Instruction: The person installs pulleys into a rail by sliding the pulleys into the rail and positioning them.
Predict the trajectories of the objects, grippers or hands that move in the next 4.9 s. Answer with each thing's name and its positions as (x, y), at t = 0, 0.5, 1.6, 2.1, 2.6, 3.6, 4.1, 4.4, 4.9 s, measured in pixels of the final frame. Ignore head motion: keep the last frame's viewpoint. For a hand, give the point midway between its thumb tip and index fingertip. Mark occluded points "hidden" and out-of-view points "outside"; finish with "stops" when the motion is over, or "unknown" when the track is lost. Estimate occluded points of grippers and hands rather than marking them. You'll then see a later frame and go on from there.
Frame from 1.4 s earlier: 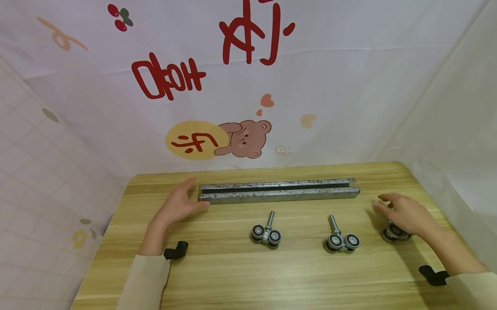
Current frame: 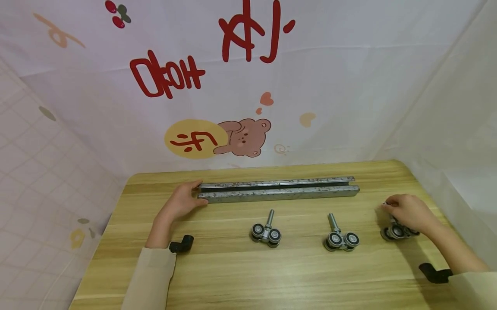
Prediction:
metal four-wheel pulley with bolt: (399, 230) (401, 230) (392, 219) (385, 208) (382, 198) (373, 186) (368, 186) stops
right hand: (385, 209) (391, 208) (396, 201) (398, 194) (396, 186) (385, 174) (379, 173) (377, 172) (374, 173)

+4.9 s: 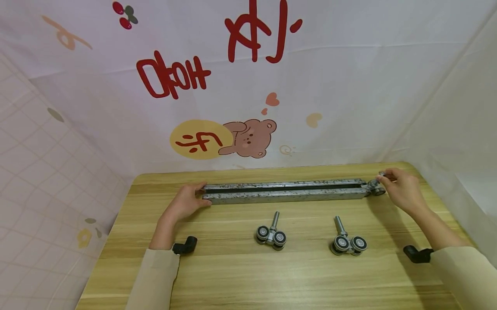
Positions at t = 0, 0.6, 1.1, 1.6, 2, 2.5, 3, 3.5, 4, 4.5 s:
metal four-wheel pulley with bolt: (374, 186) (371, 186) (365, 186) (360, 185) (354, 184) (348, 184) (345, 184) (344, 184) (341, 184) (335, 184)
right hand: (382, 175) (378, 176) (370, 177) (366, 177) (360, 178) (353, 179) (351, 178) (351, 178) (347, 178) (341, 178)

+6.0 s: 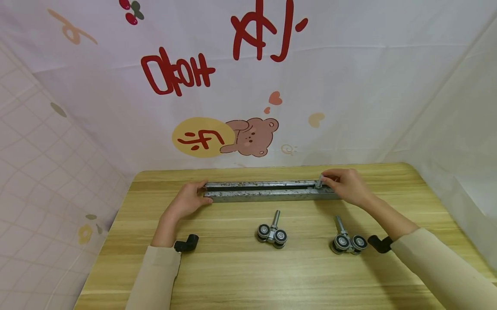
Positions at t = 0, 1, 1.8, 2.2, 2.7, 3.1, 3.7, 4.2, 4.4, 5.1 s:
metal four-wheel pulley with bolt: (318, 184) (306, 185) (296, 185) (292, 185) (288, 185) (282, 185) (276, 185) (270, 185) (268, 186) (260, 186)
right hand: (323, 178) (310, 179) (299, 179) (295, 180) (290, 180) (284, 180) (277, 180) (270, 180) (268, 181) (260, 181)

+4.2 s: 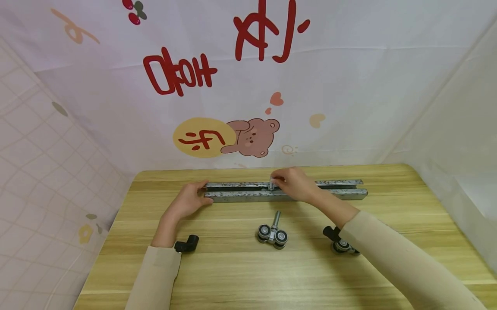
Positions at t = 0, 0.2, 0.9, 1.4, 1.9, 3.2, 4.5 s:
metal four-wheel pulley with bolt: (271, 186) (269, 186) (260, 186) (254, 187) (248, 186) (235, 187) (234, 186)
right hand: (271, 181) (269, 181) (260, 181) (254, 182) (248, 181) (232, 182) (278, 183)

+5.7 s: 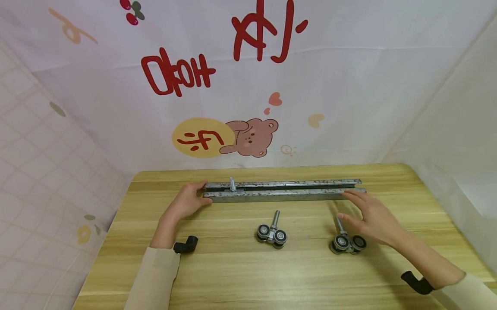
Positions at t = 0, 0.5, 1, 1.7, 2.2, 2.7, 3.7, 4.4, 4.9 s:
metal four-wheel pulley with bolt: (347, 240) (347, 240) (347, 240) (349, 245) (352, 251) (352, 254) (353, 251) (359, 239) (367, 231)
right hand: (342, 206) (336, 218) (334, 222) (342, 222) (349, 226) (357, 234) (363, 245) (369, 234) (378, 224)

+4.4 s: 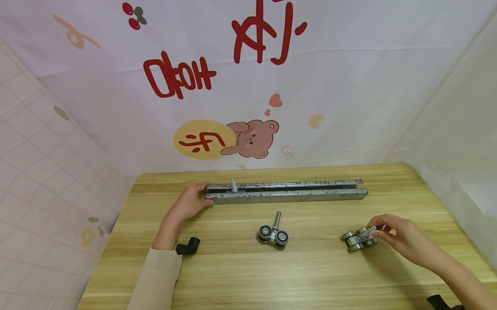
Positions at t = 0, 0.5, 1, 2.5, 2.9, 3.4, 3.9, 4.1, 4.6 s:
metal four-wheel pulley with bolt: (360, 239) (368, 231) (377, 227) (385, 197) (383, 193) (377, 190) (373, 188) stops
right hand: (371, 234) (380, 224) (391, 218) (402, 186) (397, 180) (390, 176) (384, 176) (383, 176) (380, 177)

